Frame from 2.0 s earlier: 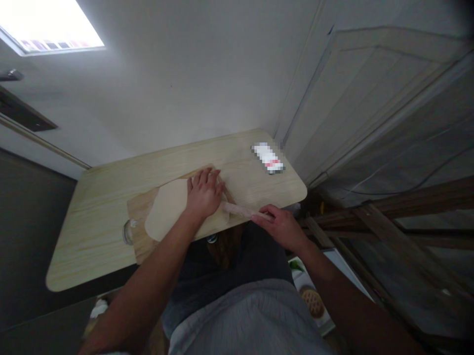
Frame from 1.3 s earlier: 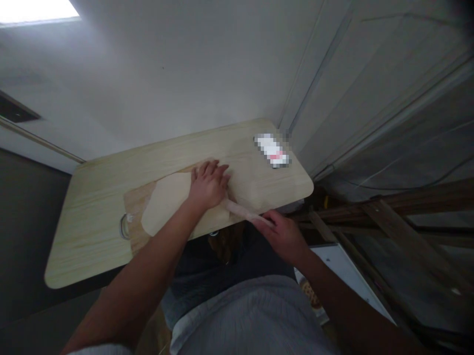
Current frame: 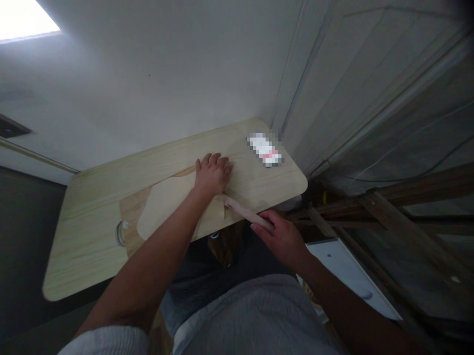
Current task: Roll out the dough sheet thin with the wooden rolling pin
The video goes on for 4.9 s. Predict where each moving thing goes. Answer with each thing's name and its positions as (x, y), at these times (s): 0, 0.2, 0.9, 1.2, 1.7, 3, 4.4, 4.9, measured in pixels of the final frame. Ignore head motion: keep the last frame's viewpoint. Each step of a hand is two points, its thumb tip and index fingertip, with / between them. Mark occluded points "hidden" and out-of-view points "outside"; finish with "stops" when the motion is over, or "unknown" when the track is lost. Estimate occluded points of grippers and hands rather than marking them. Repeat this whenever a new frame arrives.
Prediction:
wooden rolling pin: (244, 212) (245, 207) (245, 212) (234, 218) (229, 214) (234, 217) (225, 221) (230, 204)
left hand: (231, 166)/(229, 161) (238, 157)/(235, 157) (211, 169)/(211, 168) (197, 172)/(194, 173) (195, 173)/(197, 167) (226, 171)/(226, 163) (200, 168)/(201, 161) (212, 168)/(212, 162)
right hand: (254, 226)/(257, 222) (258, 221)/(259, 221) (259, 232)/(260, 235) (248, 236)/(250, 236) (245, 231)/(245, 230) (245, 238)/(246, 231) (237, 239)/(236, 230) (247, 218)/(248, 213)

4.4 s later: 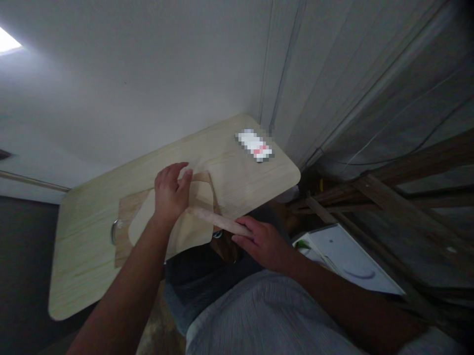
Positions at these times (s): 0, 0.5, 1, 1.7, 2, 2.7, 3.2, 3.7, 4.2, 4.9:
wooden rolling pin: (221, 222) (225, 204) (229, 196) (232, 190) (231, 199) (229, 194) (219, 219) (210, 224) (208, 212) (208, 220)
pale dough sheet: (176, 216) (173, 216) (173, 215) (172, 216) (172, 217) (169, 218) (174, 223) stops
wooden cutting board with metal handle: (169, 217) (169, 217) (169, 217) (169, 217) (169, 217) (169, 217) (170, 219) (162, 224) stops
left hand: (190, 172)/(191, 165) (203, 171)/(203, 164) (209, 161)/(208, 161) (208, 154)/(208, 157) (202, 164)/(203, 162) (189, 151)/(194, 152) (178, 189)/(176, 184) (159, 195)/(165, 186) (184, 193)/(181, 181) (185, 206)/(181, 191)
right hand: (235, 238)/(233, 229) (243, 216)/(244, 211) (247, 201)/(249, 204) (253, 194)/(258, 197) (247, 207)/(253, 206) (243, 196)/(247, 202) (243, 223)/(246, 224) (230, 220)/(234, 216) (225, 198)/(235, 198) (230, 210)/(238, 208)

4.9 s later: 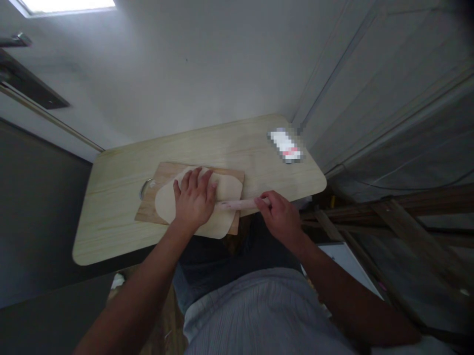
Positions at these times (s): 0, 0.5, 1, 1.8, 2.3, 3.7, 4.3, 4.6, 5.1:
wooden rolling pin: (233, 205) (233, 191) (233, 203) (229, 204) (236, 197) (240, 190) (241, 188) (240, 187) (241, 183)
left hand: (215, 187)/(211, 172) (214, 162)/(211, 154) (213, 182)/(210, 170) (203, 178)/(201, 169) (217, 174)/(215, 162) (224, 160)/(222, 152) (227, 158)/(222, 150) (225, 156)/(221, 150) (225, 152)/(222, 150)
right hand: (257, 200)/(261, 200) (256, 176)/(257, 181) (258, 198)/(261, 199) (253, 200)/(261, 208) (256, 193)/(261, 200) (262, 185)/(266, 193) (263, 180)/(265, 187) (263, 179)/(265, 186) (265, 172)/(266, 178)

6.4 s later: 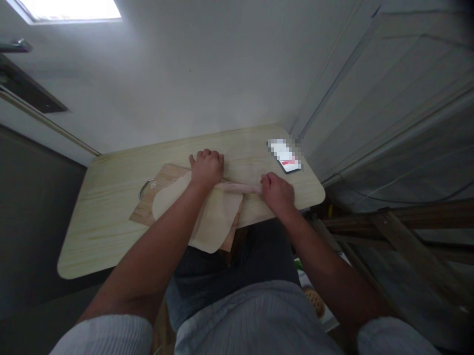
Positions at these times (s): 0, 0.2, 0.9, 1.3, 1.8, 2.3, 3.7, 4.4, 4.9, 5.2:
wooden rolling pin: (240, 188) (240, 186) (240, 181) (254, 182) (278, 188) (246, 203) (231, 182) (215, 158) (215, 152) (207, 147)
left hand: (221, 155)/(219, 160) (222, 154)/(220, 158) (223, 144)/(221, 148) (213, 134)/(213, 133) (251, 206)/(247, 195) (233, 229)/(219, 201) (165, 192)/(164, 194) (175, 188)/(173, 188) (182, 179)/(180, 175) (173, 184)/(166, 180)
right hand: (264, 176)/(264, 183) (264, 174)/(264, 180) (265, 166)/(266, 174) (268, 190)/(285, 205) (294, 203)/(305, 221) (259, 215)/(275, 229) (238, 205)/(246, 208) (225, 182)/(229, 181) (220, 183)/(225, 176) (219, 183)/(222, 177)

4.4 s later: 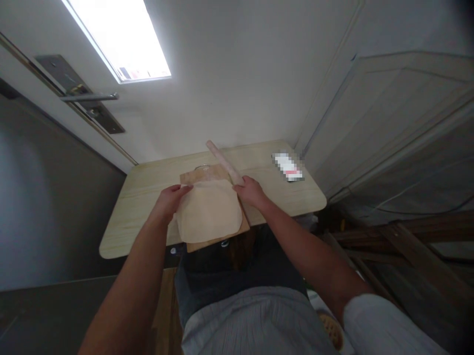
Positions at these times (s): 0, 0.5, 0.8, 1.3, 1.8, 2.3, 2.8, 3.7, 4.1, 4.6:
wooden rolling pin: (227, 167) (227, 162) (221, 157) (215, 134) (204, 160) (219, 187) (233, 215) (231, 232) (234, 239) (246, 230)
pale dough sheet: (210, 211) (210, 208) (209, 207) (199, 214) (202, 213) stops
left hand: (195, 188)/(193, 189) (200, 181)/(198, 179) (195, 182)/(190, 181) (168, 198)/(159, 198) (176, 191)/(168, 190) (177, 195)/(172, 187) (224, 201)/(225, 191) (224, 205)/(227, 193) (233, 202)/(236, 189) (255, 188)/(254, 180)
right hand: (235, 187)/(238, 187) (231, 188)/(235, 182) (230, 187)/(232, 182) (222, 183)/(224, 180) (218, 184)/(219, 180) (229, 203)/(236, 204) (247, 224)/(259, 230) (241, 250)/(246, 254) (237, 260)/(244, 271) (252, 245)/(257, 258)

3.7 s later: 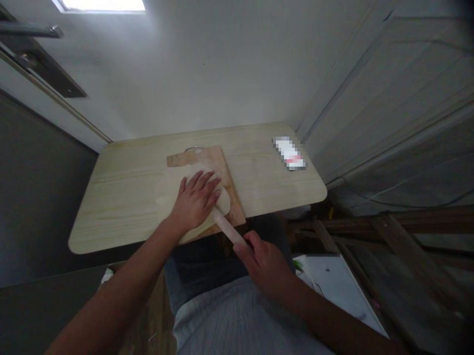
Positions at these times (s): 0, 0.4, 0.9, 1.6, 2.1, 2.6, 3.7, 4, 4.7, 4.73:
wooden rolling pin: (225, 226) (228, 233) (241, 223) (236, 196) (236, 204) (230, 208) (230, 205) (228, 207) (240, 198) (240, 198)
left hand: (217, 195)/(221, 181) (227, 192)/(231, 177) (253, 177)/(251, 168) (192, 169)/(188, 161) (197, 170)/(197, 161) (207, 178)/(207, 168) (208, 175)/(207, 166) (204, 180)/(208, 167) (229, 163)/(229, 152) (228, 163)/(228, 153)
right hand: (236, 245)/(241, 248) (232, 256)/(238, 266) (248, 240)/(252, 252) (256, 211)/(258, 212) (256, 221)/(258, 224) (247, 219)/(248, 219) (243, 221)/(248, 220) (242, 225)/(245, 222) (253, 215)/(253, 212) (252, 215)/(253, 212)

